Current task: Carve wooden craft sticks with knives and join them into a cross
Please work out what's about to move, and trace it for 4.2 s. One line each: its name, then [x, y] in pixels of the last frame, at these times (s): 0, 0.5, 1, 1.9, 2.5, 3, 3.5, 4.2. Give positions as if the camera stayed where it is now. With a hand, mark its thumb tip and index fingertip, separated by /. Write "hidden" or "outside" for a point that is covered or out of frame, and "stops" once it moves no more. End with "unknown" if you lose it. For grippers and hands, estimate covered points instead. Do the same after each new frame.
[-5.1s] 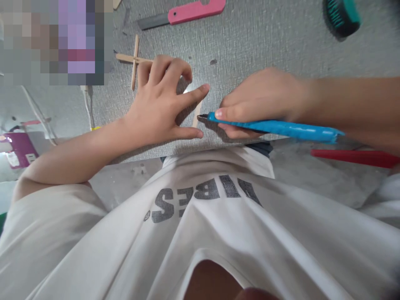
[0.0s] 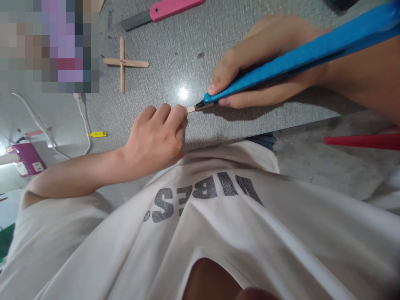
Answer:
blue utility knife: [295, 60] [298, 61] [297, 62] [271, 111] [271, 102] [292, 79] [303, 13] hidden
wooden craft stick: [193, 108] [193, 108] [193, 108] [189, 110] [188, 112] [188, 111] [188, 103] [181, 62]
left hand: [179, 136]/[178, 131] [180, 136]/[179, 127] [180, 134]/[180, 124] [199, 132]/[184, 95] [193, 133]/[187, 94] [197, 132]/[189, 94] [191, 127]/[190, 85] [205, 58]/[181, 80]
right hand: [223, 104]/[215, 98] [224, 104]/[216, 98] [225, 104]/[215, 99] [210, 125]/[230, 125] [215, 120]/[217, 116] [221, 103]/[210, 97] unknown

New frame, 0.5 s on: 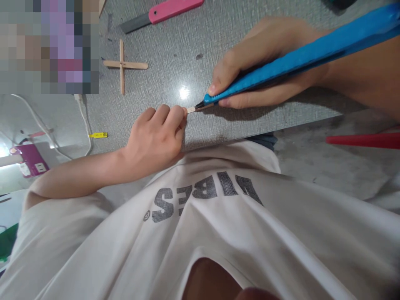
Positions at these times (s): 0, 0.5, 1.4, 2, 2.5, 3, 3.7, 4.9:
blue utility knife: [295, 62] [294, 63] [270, 111] [269, 103] [289, 80] [299, 15] hidden [228, 58]
wooden craft stick: [193, 109] [193, 109] [188, 111] [188, 112] [187, 112] [187, 104] [179, 64] [180, 69]
left hand: [179, 137]/[179, 127] [180, 135]/[180, 124] [199, 133]/[184, 96] [193, 133]/[187, 95] [196, 133]/[188, 94] [191, 128]/[189, 86] [203, 60]/[180, 81] [198, 71]/[185, 88]
right hand: [223, 105]/[214, 99] [224, 105]/[214, 100] [209, 125]/[229, 125] [214, 121]/[216, 117] [220, 104]/[209, 98] unknown

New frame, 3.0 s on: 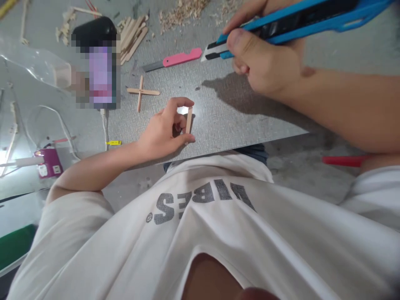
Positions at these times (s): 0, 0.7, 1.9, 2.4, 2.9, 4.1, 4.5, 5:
blue utility knife: [255, 74] [250, 5] [220, 91] [219, 93] [219, 98] [219, 97] [220, 98] [223, 96]
wooden craft stick: [189, 121] [184, 94] [185, 98] [186, 100] [187, 108] stops
left hand: [192, 140]/[191, 108] [201, 93]/[185, 105] [197, 101]/[188, 110] [192, 108]/[189, 113] [199, 112]/[190, 125] stops

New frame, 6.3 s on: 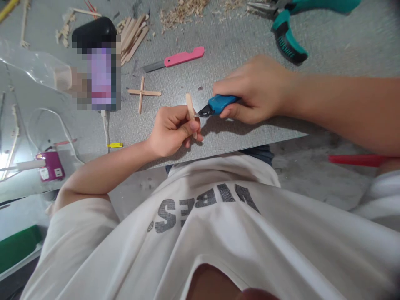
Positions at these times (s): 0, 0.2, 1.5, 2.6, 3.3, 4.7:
wooden craft stick: [192, 114] [192, 114] [189, 107] [187, 104] [188, 104] [187, 107]
left hand: [208, 120]/[192, 133] [210, 120]/[192, 134] [204, 114]/[193, 126] [199, 107]/[193, 115] [198, 109]/[193, 117] [207, 110]/[196, 123]

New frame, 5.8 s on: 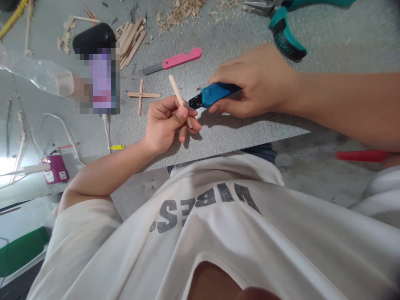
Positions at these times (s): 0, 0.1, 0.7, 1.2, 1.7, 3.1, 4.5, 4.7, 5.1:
blue utility knife: [221, 91] [221, 91] [221, 92] [221, 91] [222, 90] [220, 93] [221, 94] [221, 99] [221, 101]
wooden craft stick: [181, 102] [181, 102] [182, 102] [182, 102] [182, 101] [184, 104] [185, 107] [187, 112] [187, 110]
left hand: [193, 101]/[190, 117] [193, 104]/[191, 118] [192, 104]/[189, 117] [191, 103]/[188, 112] [194, 104]/[189, 116] [199, 103]/[191, 118] [201, 111]/[195, 125] [204, 114]/[197, 128] [208, 113]/[195, 131]
right hand: [203, 109]/[205, 97] [203, 109]/[205, 97] [204, 111]/[206, 97] [204, 109]/[206, 96] [204, 108]/[211, 98] [201, 108]/[209, 98] [204, 109]/[209, 101] [204, 114]/[217, 104] [204, 113]/[219, 108]

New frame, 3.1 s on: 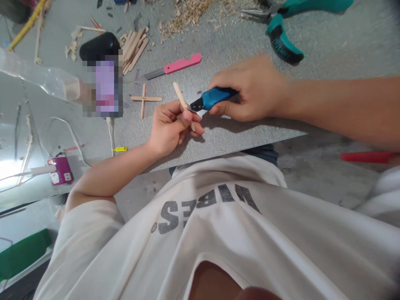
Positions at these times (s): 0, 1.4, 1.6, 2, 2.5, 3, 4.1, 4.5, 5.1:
wooden craft stick: [185, 107] [187, 109] [188, 115] [188, 113] [190, 105] [189, 98] [187, 100] [187, 101] [189, 111]
left hand: [199, 106]/[192, 121] [202, 113]/[196, 127] [205, 117]/[198, 130] [208, 116]/[196, 133] [208, 108]/[197, 127] [201, 102]/[193, 121] [198, 102]/[193, 121] [198, 106]/[192, 121] [205, 117]/[195, 131]
right hand: [202, 111]/[209, 101] [205, 112]/[210, 104] [205, 116]/[218, 107] [205, 115]/[220, 110] [217, 102]/[239, 106] [227, 90]/[242, 103] [217, 106]/[236, 98] [210, 105]/[235, 97] [208, 116]/[231, 106]

